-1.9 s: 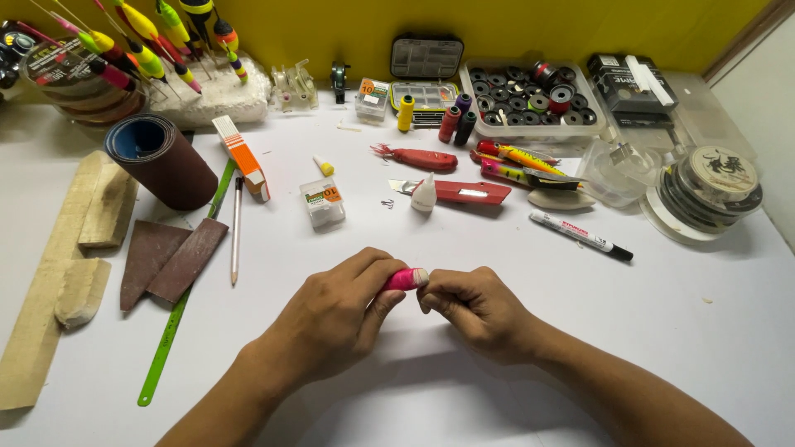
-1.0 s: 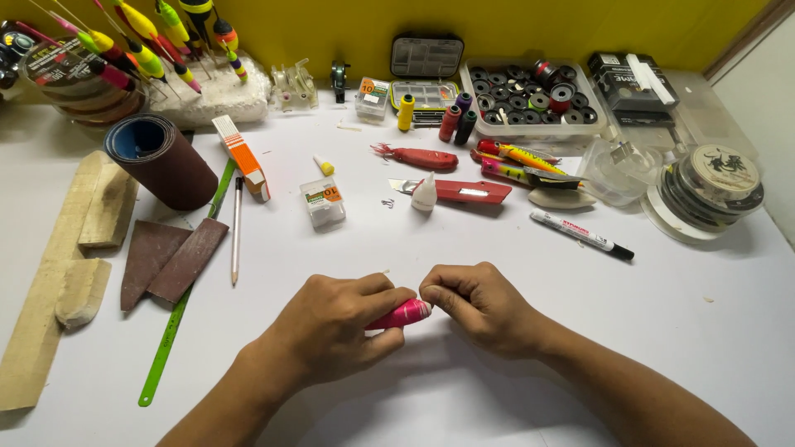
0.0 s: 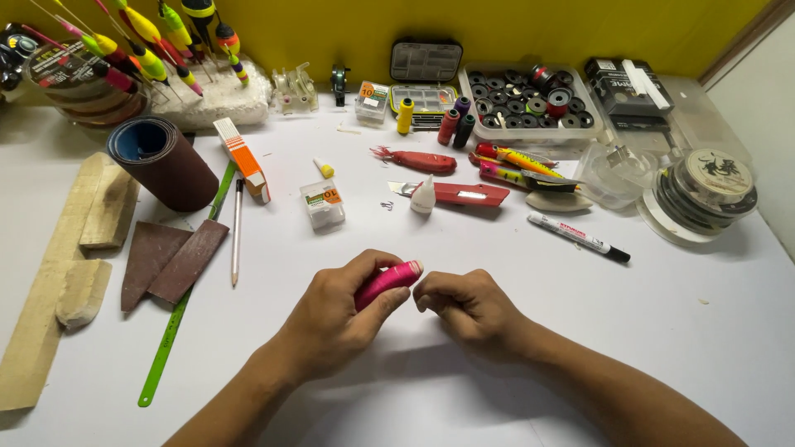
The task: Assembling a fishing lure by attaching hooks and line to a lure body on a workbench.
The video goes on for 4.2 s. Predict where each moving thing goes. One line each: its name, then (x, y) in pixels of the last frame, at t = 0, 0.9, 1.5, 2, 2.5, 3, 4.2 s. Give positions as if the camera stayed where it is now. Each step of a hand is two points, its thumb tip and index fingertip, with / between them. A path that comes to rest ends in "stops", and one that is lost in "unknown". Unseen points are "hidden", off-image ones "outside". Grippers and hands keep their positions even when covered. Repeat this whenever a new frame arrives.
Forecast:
pink thread-wrapped lure body: (380, 284) (377, 285) (384, 298) (384, 311) (381, 308) (383, 286) (374, 301)
left hand: (403, 295)/(405, 273) (394, 292)/(402, 278) (401, 308)/(379, 306) (421, 319)/(389, 337) (406, 317)/(370, 311) (400, 294)/(375, 296) (408, 310)/(367, 331)
right hand: (433, 298)/(426, 313) (425, 307)/(418, 320) (423, 305)/(428, 318) (422, 293)/(430, 323) (425, 311)/(417, 318) (422, 315)/(417, 322) (424, 322)/(408, 327)

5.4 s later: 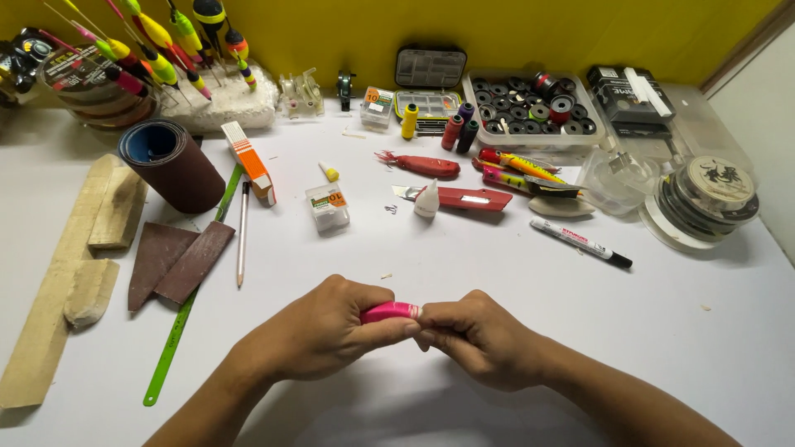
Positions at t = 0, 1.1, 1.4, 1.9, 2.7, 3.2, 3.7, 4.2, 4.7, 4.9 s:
pink thread-wrapped lure body: (379, 313) (382, 309) (382, 310) (391, 321) (397, 334) (396, 307) (386, 308) (409, 336) (393, 292) (402, 311)
left hand: (413, 325)/(394, 348) (408, 324)/(367, 327) (421, 324)/(362, 335) (415, 332)/(365, 324) (424, 347)/(374, 338) (411, 291)/(388, 316) (400, 281)/(396, 315) (412, 324)/(394, 337) (407, 291)/(390, 300) (406, 296)/(403, 324)
right hand: (421, 332)/(431, 351) (428, 325)/(423, 333) (432, 324)/(426, 330) (424, 319)/(428, 331) (430, 304)/(439, 326) (428, 317)/(425, 328) (426, 307)/(424, 321) (425, 309)/(427, 326) (433, 310)/(431, 321) (421, 315)/(432, 336)

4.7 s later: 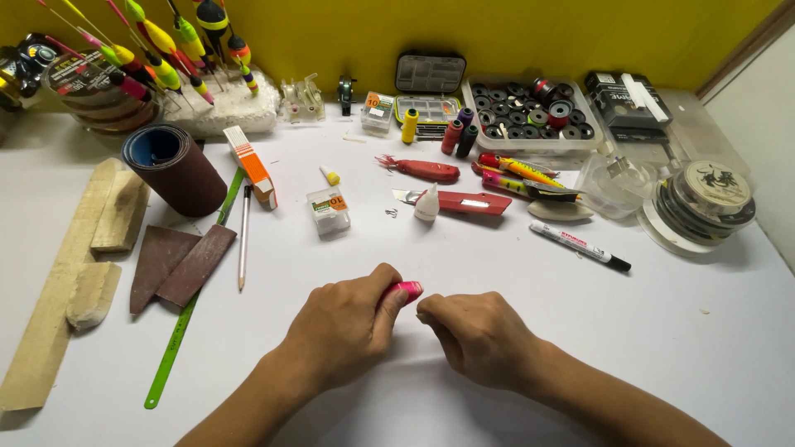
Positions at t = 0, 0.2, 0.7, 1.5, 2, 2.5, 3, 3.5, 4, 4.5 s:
pink thread-wrapped lure body: (394, 294) (403, 313) (395, 300) (389, 306) (389, 300) (389, 310) (396, 332) (399, 300) (387, 306) (398, 334)
left hand: (408, 293)/(391, 302) (407, 298)/(404, 326) (409, 291)/(401, 316) (404, 304)/(388, 323) (400, 299)/(385, 312) (402, 313)/(393, 320) (413, 329)/(390, 353) (398, 287)/(417, 293) (401, 311)/(382, 311) (427, 341)/(394, 348)
right hand: (433, 312)/(431, 323) (422, 317)/(432, 338) (423, 312)/(441, 332) (422, 318)/(435, 338) (425, 316)/(436, 335) (430, 324)/(429, 338) (426, 312)/(427, 322) (418, 320)/(410, 326) (419, 321)/(415, 329) (414, 299)/(438, 323)

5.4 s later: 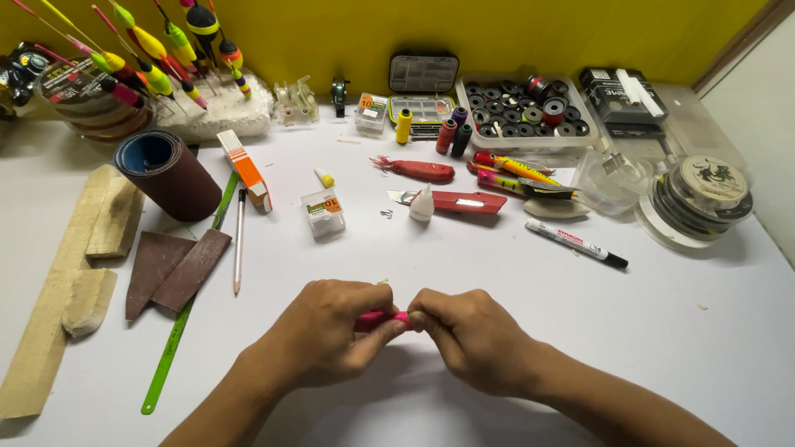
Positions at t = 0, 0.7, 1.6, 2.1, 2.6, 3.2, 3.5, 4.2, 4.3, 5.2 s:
pink thread-wrapped lure body: (379, 320) (385, 327) (388, 302) (410, 346) (398, 299) (400, 288) stops
red utility knife: (452, 201) (452, 201) (452, 201) (452, 201) (452, 201) (452, 201) (452, 200) (466, 229) (478, 222) (487, 176)
thin pink thread: hidden hidden hidden hidden hidden (477, 311) (477, 311) (477, 311) (477, 311) (428, 324)
left hand: (401, 326)/(373, 329) (404, 329)/(379, 335) (387, 277)/(378, 311) (431, 353)/(421, 346) (418, 296)/(423, 296) (403, 272)/(402, 280) (399, 269)/(394, 278) (391, 262)/(380, 279) (396, 263)/(374, 286) (407, 269)/(385, 288)
right hand: (415, 316)/(417, 330) (413, 314)/(424, 339) (410, 312)/(421, 332) (411, 302)/(420, 327) (412, 264)/(416, 282) (451, 228)/(454, 232) (447, 227)/(452, 200) (466, 257)/(449, 225) (474, 250)/(470, 208) (427, 319)/(432, 325)

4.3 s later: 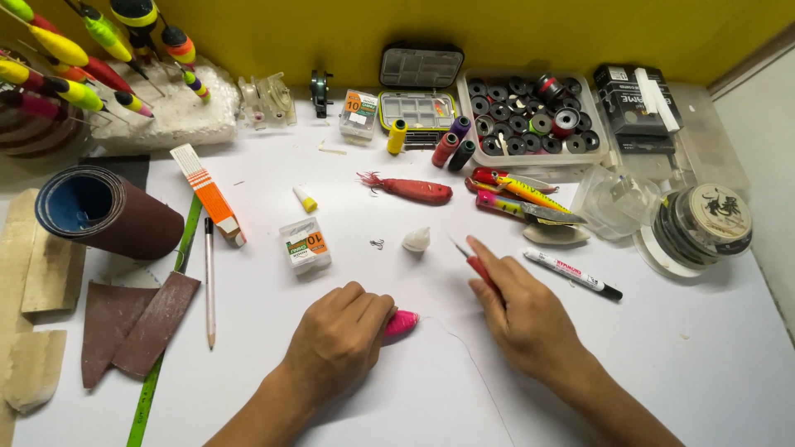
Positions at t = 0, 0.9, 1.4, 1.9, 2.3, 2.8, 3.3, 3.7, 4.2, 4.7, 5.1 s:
red utility knife: (486, 277) (507, 255) stops
small white glue bottle: (417, 240) (417, 240) (417, 240) (417, 240) (417, 240) (425, 245) (442, 294) (440, 291) (439, 292) (435, 260) (419, 237)
thin pink thread: (478, 369) (427, 367) (432, 421) (429, 395) stops
left hand: (395, 305)/(371, 328) (406, 313)/(382, 330) (404, 313)/(382, 327) (387, 321)/(389, 325) (386, 328)/(383, 330) (381, 322)/(369, 347) (382, 320)/(374, 339) (381, 323)/(373, 338) (381, 323)/(375, 337) (378, 326)/(373, 342) (378, 330)/(371, 346)
right hand: (474, 284)/(471, 237) (425, 360)/(429, 365) (435, 417)/(437, 405) (404, 324)/(394, 302) (405, 320)/(402, 295) (422, 253)/(419, 244) (436, 304)/(433, 290) (438, 298)/(430, 289) (437, 299)/(430, 290) (432, 272)/(449, 259) (421, 247)/(422, 212)

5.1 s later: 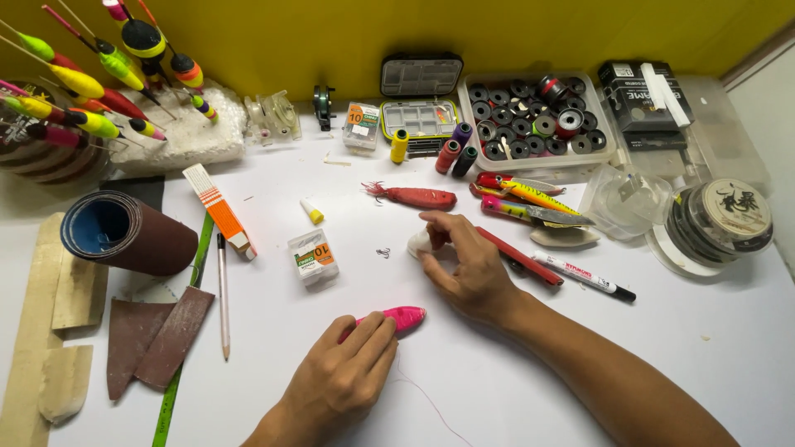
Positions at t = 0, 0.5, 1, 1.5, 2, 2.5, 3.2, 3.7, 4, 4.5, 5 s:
red utility knife: (511, 253) (498, 246) (469, 335) (446, 356) (431, 347) (431, 345) (491, 312) (510, 269) (510, 266) (508, 265) (506, 257)
thin pink thread: (432, 405) (432, 405) (432, 405) (432, 405) (432, 405) (432, 405) (425, 418) (348, 387) (352, 392) (361, 406) (361, 406)
left hand: (383, 338)/(377, 353) (381, 337)/(380, 349) (392, 333)/(386, 342) (398, 340)/(393, 338) (387, 340)/(389, 340) (392, 336)/(387, 332) (374, 364)/(351, 390) (276, 326)/(262, 350) (283, 330)/(271, 350) (302, 335)/(305, 310) (367, 338)/(360, 332)
right hand: (425, 253)/(425, 218) (479, 265)/(493, 231) (459, 345)/(455, 301) (440, 362)/(428, 320) (443, 362)/(427, 330) (436, 362)/(428, 324) (477, 324)/(479, 274) (499, 276)/(502, 241) (500, 274)/(507, 241) (497, 275)/(506, 240) (466, 302)/(470, 266)

